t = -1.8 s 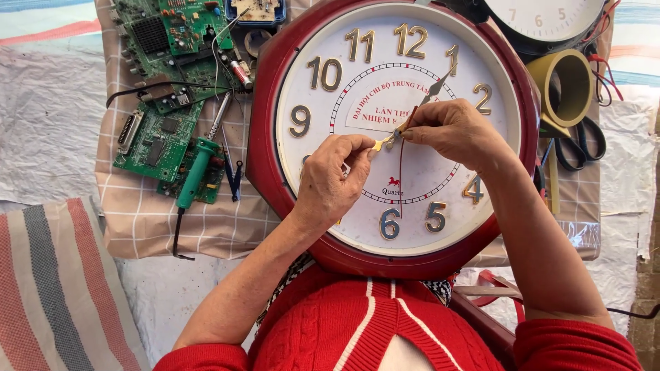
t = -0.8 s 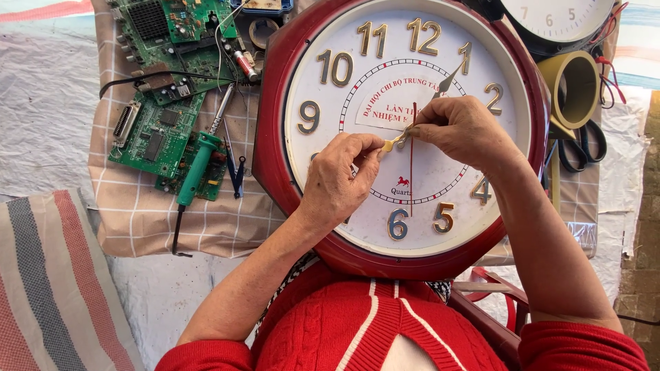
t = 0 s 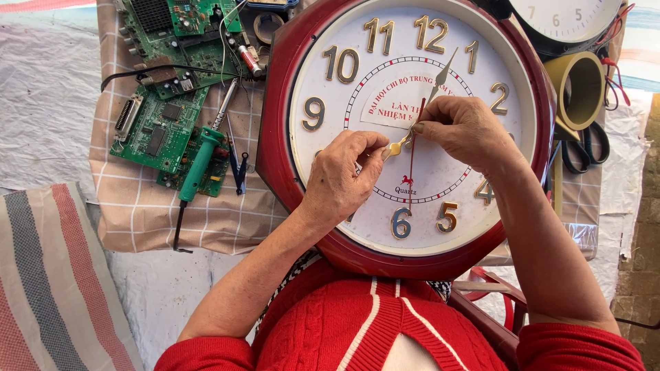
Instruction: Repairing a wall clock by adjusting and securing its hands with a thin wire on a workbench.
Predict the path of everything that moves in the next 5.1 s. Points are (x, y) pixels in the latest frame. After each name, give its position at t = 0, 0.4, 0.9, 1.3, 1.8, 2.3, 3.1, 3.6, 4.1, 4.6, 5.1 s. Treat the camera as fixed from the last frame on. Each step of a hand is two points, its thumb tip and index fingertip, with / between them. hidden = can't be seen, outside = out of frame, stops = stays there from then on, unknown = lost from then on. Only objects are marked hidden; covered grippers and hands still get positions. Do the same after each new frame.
thin red second hand: (411, 157) (412, 158) (412, 158) (413, 156) (410, 156) (408, 158) (406, 162) (414, 156) (418, 196) (418, 192) (425, 202)
left hand: (383, 149)/(386, 145) (384, 150)/(386, 144) (384, 152)/(384, 145) (385, 153)/(385, 145) (387, 154)/(387, 146) (386, 156)/(386, 146) (387, 157)/(387, 147) (386, 156)/(387, 147) (418, 168)/(423, 157) (419, 180)/(424, 176) (416, 177)/(419, 174)
right hand: (419, 131)/(420, 130) (420, 132)/(420, 132) (422, 131)/(420, 131) (424, 131)/(421, 130) (424, 132)/(420, 131) (425, 132)/(421, 132) (426, 131)/(423, 131) (431, 132)/(430, 130) (438, 164)/(434, 158) (434, 174)/(432, 169) (434, 183)/(441, 171)

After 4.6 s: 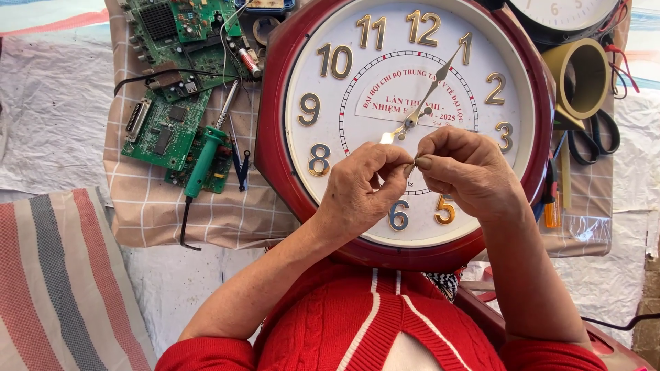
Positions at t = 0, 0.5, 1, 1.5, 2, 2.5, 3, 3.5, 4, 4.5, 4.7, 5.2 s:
thin red second hand: (406, 181) (413, 191) (414, 170) (416, 168) (431, 195) (434, 198) (433, 189) (444, 157) (435, 153) (433, 154) (433, 155) (428, 150)
left hand: (406, 169)/(410, 165) (404, 167)/(407, 164) (407, 167)/(409, 165) (412, 172)/(417, 169) (406, 176)/(414, 171) (408, 183)/(416, 180) (413, 169)/(416, 171) (414, 192)/(418, 192) (412, 200)/(416, 196) (410, 201)/(414, 196) stops
right hand: (422, 164)/(421, 159) (421, 172)/(427, 159) (414, 172)/(418, 163) (420, 174)/(423, 165) (421, 176)/(417, 155) (421, 181)/(418, 171) (435, 161)/(431, 154) (433, 122)/(436, 118) (412, 122)/(416, 115) stops

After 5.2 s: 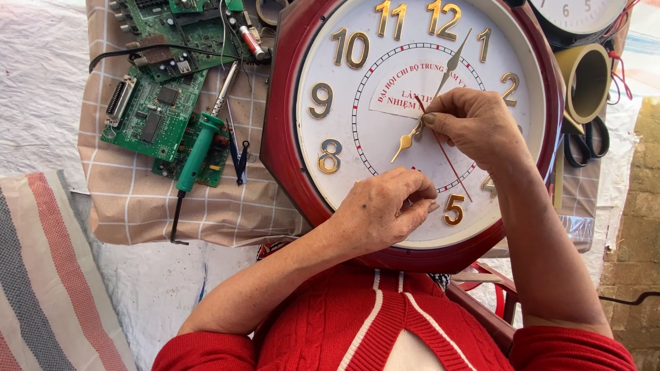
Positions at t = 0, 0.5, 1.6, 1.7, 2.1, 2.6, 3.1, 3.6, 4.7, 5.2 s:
thin red second hand: (442, 149) (451, 145) (428, 121) (433, 121) (444, 164) (452, 158) (479, 227) (468, 232) (455, 175) (452, 190)
short gold hour hand: (410, 136) (413, 137) (412, 139) (437, 149) (437, 143) stops
long gold minute hand: (448, 74) (446, 75) (434, 73) (436, 72) (427, 72) (440, 77) stops
left hand: (429, 203)/(431, 198) (412, 179)/(417, 173) (401, 158)/(395, 142) (417, 148)/(410, 130) (302, 115)/(282, 86) (317, 152)/(313, 136) (464, 183)/(465, 168) (470, 191)/(468, 184) (454, 160)/(453, 162) (458, 164)/(455, 170)
right hand: (424, 120)/(429, 114) (426, 120)/(429, 115) (427, 121)/(425, 119) (432, 121)/(429, 119) (432, 121)/(427, 118) (450, 129)/(446, 122) (467, 177)/(463, 163) (470, 184)/(468, 171) (464, 166)/(476, 149) (472, 171)/(471, 157)

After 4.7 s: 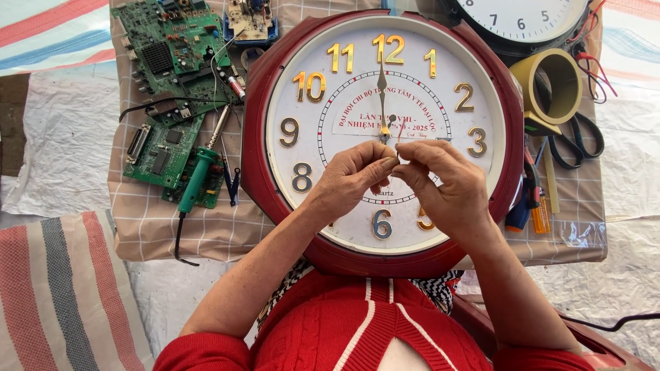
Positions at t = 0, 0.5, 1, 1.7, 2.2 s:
thin red second hand: (393, 173) (394, 187) (391, 192) (383, 203) (400, 170)
left hand: (391, 160)/(396, 163) (394, 163)/(397, 170) (393, 178)/(395, 183) (387, 179)/(391, 179) (232, 171)/(238, 163)
right hand: (396, 163)/(401, 147) (406, 168)/(406, 156) (403, 179)/(401, 177) (403, 185)/(400, 180) (408, 154)/(405, 153)

